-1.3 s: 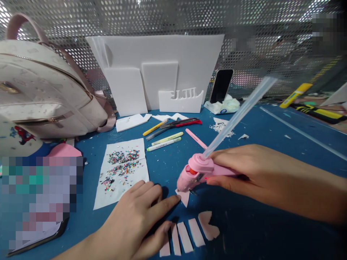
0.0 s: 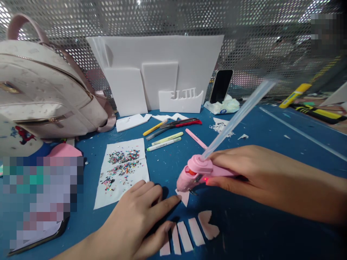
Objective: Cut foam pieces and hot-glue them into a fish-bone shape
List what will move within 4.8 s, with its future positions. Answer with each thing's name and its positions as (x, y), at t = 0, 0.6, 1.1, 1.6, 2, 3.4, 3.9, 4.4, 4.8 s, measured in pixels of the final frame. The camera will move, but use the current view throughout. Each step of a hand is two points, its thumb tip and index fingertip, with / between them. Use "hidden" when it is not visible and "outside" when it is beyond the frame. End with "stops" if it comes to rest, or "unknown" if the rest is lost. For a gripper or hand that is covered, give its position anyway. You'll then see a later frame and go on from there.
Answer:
pink hot glue gun: (199, 170) (199, 171) (198, 171) (198, 172) (205, 165) hidden hidden (217, 137) (216, 150)
pink foam triangle: (184, 196) (184, 196) (184, 196) (184, 196) (184, 196) (186, 196) (179, 203) (177, 192) (173, 203)
left hand: (170, 220)/(183, 201) (173, 221)/(185, 200) (172, 224)/(185, 201) (172, 223)/(185, 202) (173, 224)/(186, 201) (187, 204)/(182, 192) (184, 205)/(186, 192) (161, 194)/(171, 193) (150, 224)/(167, 215)
right hand: (207, 179)/(212, 183) (208, 179)/(210, 182) (207, 178)/(208, 181) (205, 180)/(208, 185) (213, 172)/(206, 176) unknown

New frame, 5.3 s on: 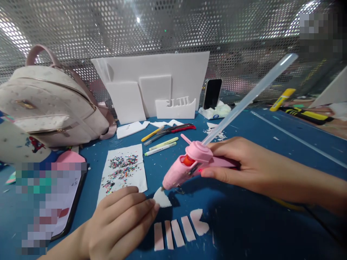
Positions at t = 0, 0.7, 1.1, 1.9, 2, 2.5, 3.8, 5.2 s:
pink hot glue gun: (195, 160) (194, 160) (193, 161) (193, 151) (193, 152) (190, 160) (198, 141) (299, 142)
pink foam triangle: (162, 198) (163, 200) (163, 199) (159, 196) (159, 195) (161, 199) (155, 194) (155, 194)
left hand: (144, 218)/(157, 212) (147, 219)/(157, 213) (147, 219)/(158, 213) (142, 216)/(157, 209) (142, 217)/(156, 208) (145, 223)/(157, 212) (140, 197)/(150, 199) (149, 195)/(159, 177)
right hand: (201, 174)/(194, 172) (201, 176)/(197, 174) (203, 178)/(194, 175) (203, 169)/(195, 164) (202, 169)/(195, 164) (199, 177)/(196, 172) (205, 152)/(198, 150) (296, 151)/(293, 152)

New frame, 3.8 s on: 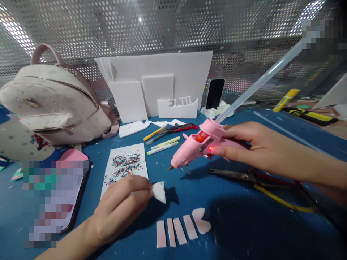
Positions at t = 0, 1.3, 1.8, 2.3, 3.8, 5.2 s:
pink hot glue gun: (205, 139) (298, 142) stops
pink foam triangle: (159, 192) (159, 191) (160, 192) (162, 194) (160, 212) (159, 206)
left hand: (143, 195)/(153, 197) (152, 193)/(162, 175) (152, 194)/(163, 181) (156, 202)/(161, 182) (165, 227)/(159, 203) (161, 217)/(158, 200)
right hand: (209, 151)/(202, 150) (299, 152)/(297, 152) unknown

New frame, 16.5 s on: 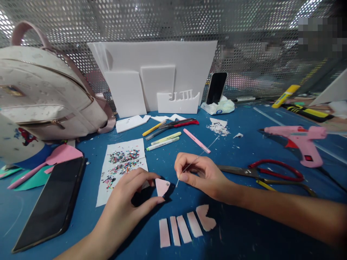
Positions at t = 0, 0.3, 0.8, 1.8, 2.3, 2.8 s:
pink foam triangle: (162, 187) (159, 182) (166, 199) (164, 198) (169, 193) (171, 186)
thin metal wire: (197, 158) (204, 171) (208, 174) (210, 201) (202, 164) (203, 162)
left hand: (163, 195)/(161, 182) (154, 187)/(161, 180) (170, 209)/(171, 190) (166, 202)/(166, 192) (162, 196)/(164, 188) (171, 200)/(167, 178)
right hand: (178, 176)/(181, 180) (177, 183)/(181, 185) (173, 189)/(179, 190) (168, 202)/(172, 203) (170, 178)/(175, 180) (172, 175)/(177, 176)

